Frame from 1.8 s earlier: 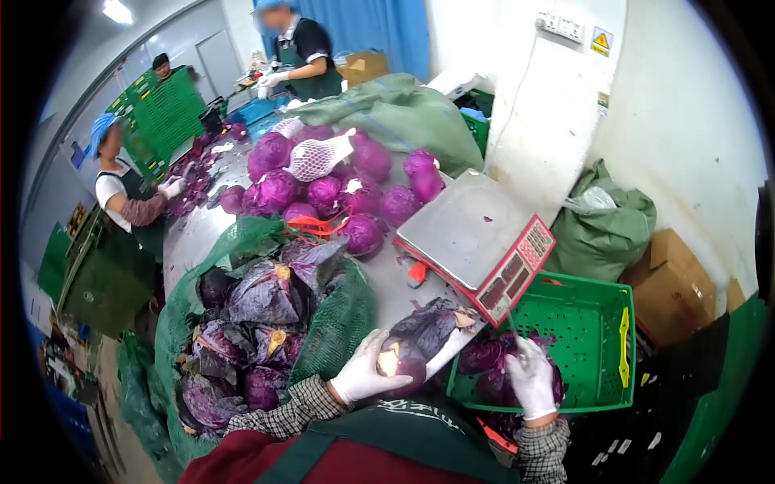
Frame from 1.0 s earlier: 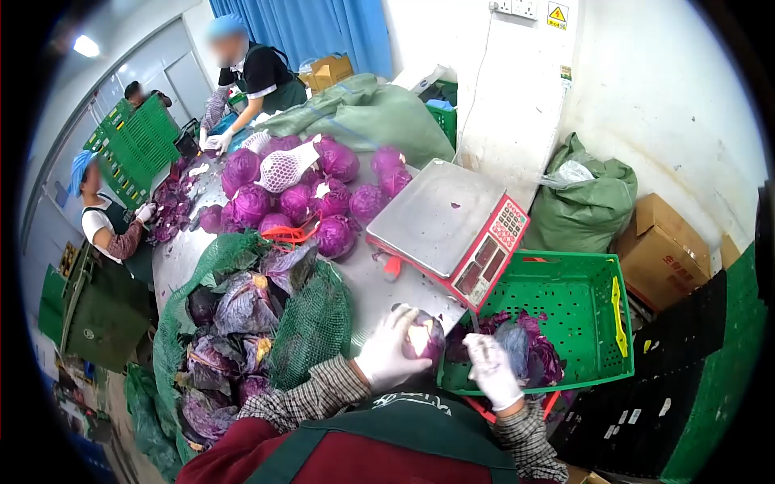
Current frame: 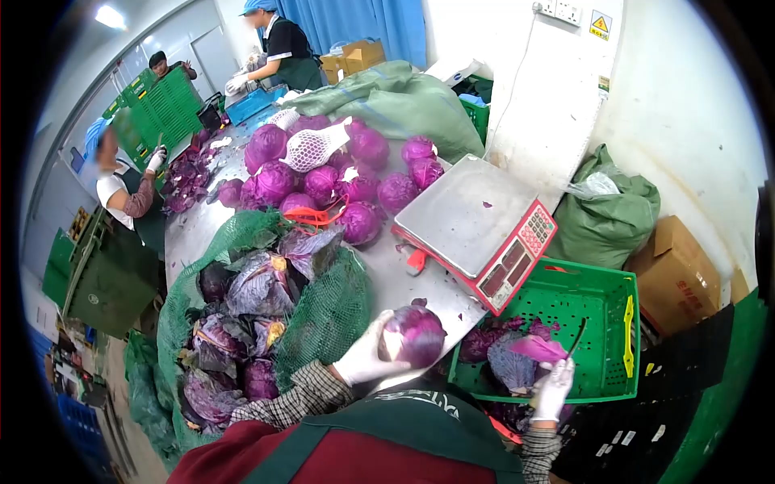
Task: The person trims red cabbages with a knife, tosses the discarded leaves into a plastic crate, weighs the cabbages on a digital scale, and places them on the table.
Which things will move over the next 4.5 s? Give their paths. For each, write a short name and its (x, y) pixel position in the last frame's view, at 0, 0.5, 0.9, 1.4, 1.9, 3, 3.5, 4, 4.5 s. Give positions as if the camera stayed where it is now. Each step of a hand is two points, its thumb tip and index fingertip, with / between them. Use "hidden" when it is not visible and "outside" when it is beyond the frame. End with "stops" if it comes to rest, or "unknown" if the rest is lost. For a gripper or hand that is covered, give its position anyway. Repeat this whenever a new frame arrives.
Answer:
knife: (574, 344) (419, 310) (450, 318) (452, 325) (433, 314) (537, 345) (446, 317) (547, 355) (447, 322)
large red cabbage: (413, 336) (416, 335) (418, 328) (428, 342) (433, 338) (412, 310) (435, 342) (407, 333) (441, 344)
left hand: (406, 369)/(392, 315) (406, 359)/(408, 301) (405, 346)/(398, 291) (400, 356)/(432, 302) (423, 365)/(430, 299) (422, 310)/(410, 281) (439, 371)/(433, 314) (409, 360)/(397, 302) (446, 372)/(435, 309)
right hand: (548, 363)/(556, 355) (437, 340)/(437, 327) (455, 345)/(452, 336) (450, 340)/(456, 321) (441, 348)/(445, 334) (521, 364)/(525, 362) (451, 349)/(462, 323) (529, 369)/(539, 358) (454, 356)/(466, 330)

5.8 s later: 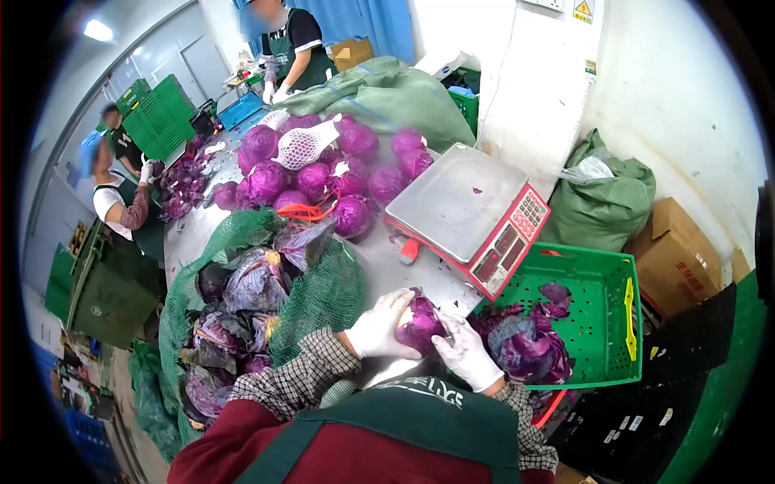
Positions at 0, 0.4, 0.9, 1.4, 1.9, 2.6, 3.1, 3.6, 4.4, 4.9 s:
knife: (434, 310) (445, 300) (439, 292) (523, 318) (438, 300) (440, 334) (457, 312) (467, 297) (467, 302) (447, 304)
large red cabbage: (419, 324) (418, 323) (419, 321) (406, 304) (418, 331) (409, 326) (405, 333) (418, 339) (398, 327) (412, 327)
left hand: (416, 356)/(410, 292) (414, 352)/(415, 289) (412, 349)/(418, 288) (413, 313)/(411, 280) (404, 359)/(415, 282) (413, 353)/(394, 297) (410, 353)/(397, 303) (420, 363)/(410, 293) (401, 341)/(419, 303) (418, 355)/(385, 296)
right hand: (438, 338)/(444, 315) (435, 331)/(442, 312) (431, 331)/(438, 316) (499, 354)/(505, 347) (434, 322)/(438, 312) (431, 345)/(443, 325) (444, 334)/(448, 330) (454, 328)/(456, 325) (442, 342)/(449, 308) (439, 329)/(440, 317)

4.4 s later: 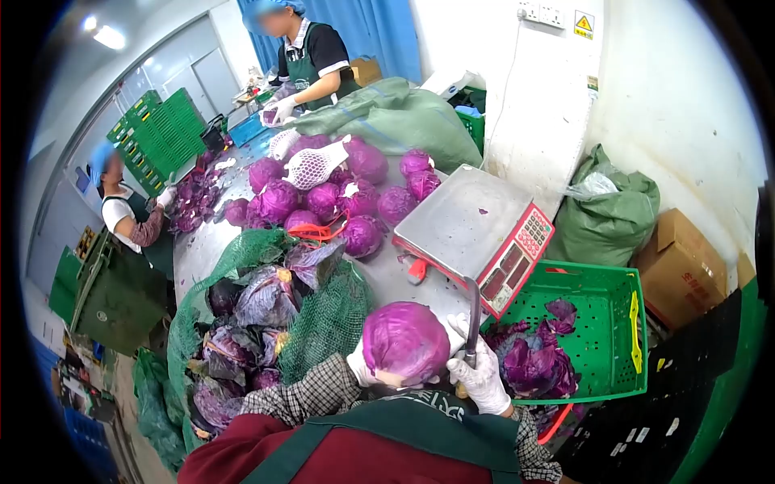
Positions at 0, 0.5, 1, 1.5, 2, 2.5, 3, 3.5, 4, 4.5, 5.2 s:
knife: (472, 319) (453, 322) (451, 341) (433, 308) (433, 310) (462, 301) (477, 314) (511, 321) (437, 318) (422, 336) (504, 306)
large red cabbage: (406, 344) (419, 344) (431, 341) (435, 336) (438, 340) (429, 350) (403, 356) (402, 339) (395, 355) (397, 361) (395, 376)
left hand: (409, 357)/(426, 321) (424, 371)/(393, 314) (440, 369)/(415, 315) (448, 359)/(416, 312) (452, 364)/(417, 318) (438, 377)/(409, 327) (402, 353)/(393, 335) (368, 325)/(404, 321) (360, 341)/(396, 331) (366, 345)/(403, 332) (361, 364)/(409, 343)
right hand: (448, 358)/(455, 325) (445, 346)/(447, 335) (446, 353)/(458, 327) (452, 326)/(454, 323) (451, 323)/(451, 322) (474, 329)/(474, 320) (483, 340)/(481, 334) (498, 349)/(507, 330) (429, 366)/(434, 350) (436, 358)/(435, 345) (492, 346)/(496, 329)

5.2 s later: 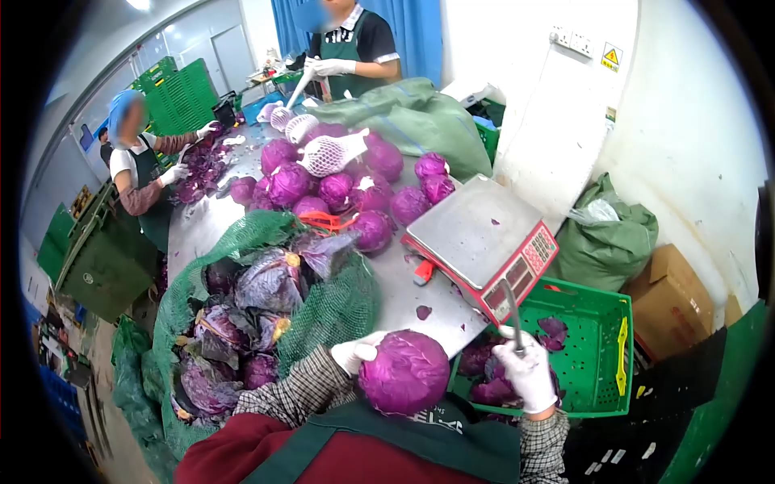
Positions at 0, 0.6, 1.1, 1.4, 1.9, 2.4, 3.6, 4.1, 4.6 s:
knife: (513, 315) (427, 371) (518, 299) (485, 321) (454, 307) (507, 317) (445, 317) (438, 317) (432, 318)
large red cabbage: (403, 373) (406, 384) (413, 386) (415, 319) (411, 318) (410, 342) (303, 185) (290, 171) (279, 159)
left hand: (373, 358)/(418, 342) (398, 376)/(435, 350) (402, 380)/(450, 352) (392, 298)/(423, 306) (392, 300)/(417, 302) (390, 362)/(415, 292) (258, 158)/(288, 159) unknown
right hand: (498, 352)/(502, 336) (453, 392)/(458, 374) (519, 330)/(523, 325) (471, 350)/(477, 331) (452, 345)/(453, 337) (484, 352)/(487, 335) (444, 351)/(437, 343) unknown

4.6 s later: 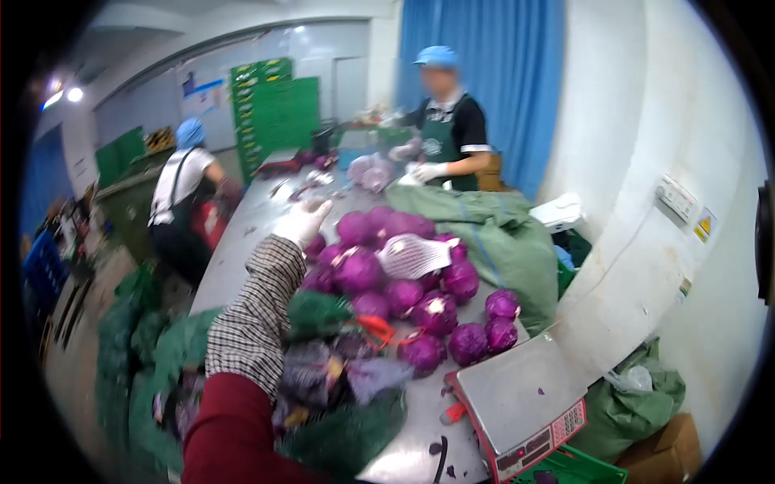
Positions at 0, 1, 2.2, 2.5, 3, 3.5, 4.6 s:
knife: (442, 460) (305, 463) outside outside outside outside outside
small red cabbage: hidden (162, 428) outside outside outside outside outside
left hand: (329, 204)/(324, 201) (206, 455)/(176, 390) outside/(412, 455) outside/(412, 456) outside/(427, 467) outside/(404, 471) outside/(408, 474)
right hand: outside outside/(297, 483) outside outside outside outside outside

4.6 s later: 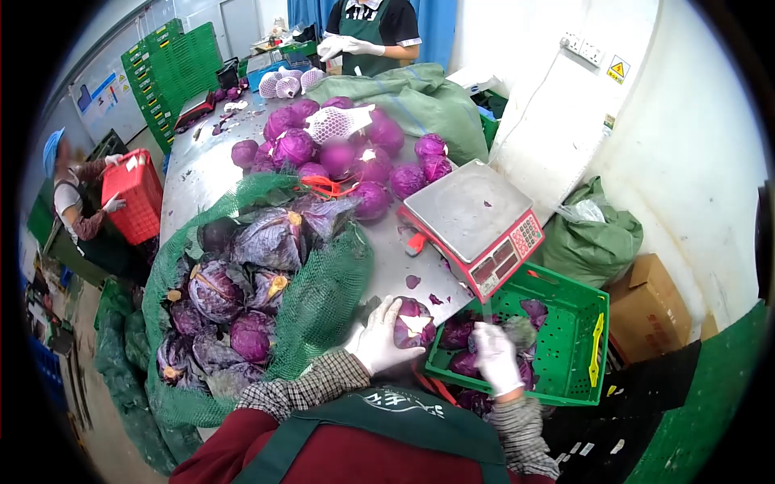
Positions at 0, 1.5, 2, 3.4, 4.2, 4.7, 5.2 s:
knife: (488, 315) hidden (491, 315) (441, 295) (487, 308) (433, 290) (440, 298)
small red cabbage: (412, 324) (409, 329) (394, 337) (414, 312) (422, 311) stops
left hand: (419, 351)/(394, 300) (418, 352)/(391, 300) (394, 362)/(382, 303) (406, 291)/(402, 288) (396, 311)/(412, 283) (423, 339)/(415, 282) (428, 336)/(415, 286)
right hand: (477, 339)/(481, 325) (460, 338)/(481, 310) (481, 335)/(485, 328) (423, 326)/(432, 306) (476, 337)/(484, 323) (435, 326)/(442, 307) (437, 313)/(443, 301)

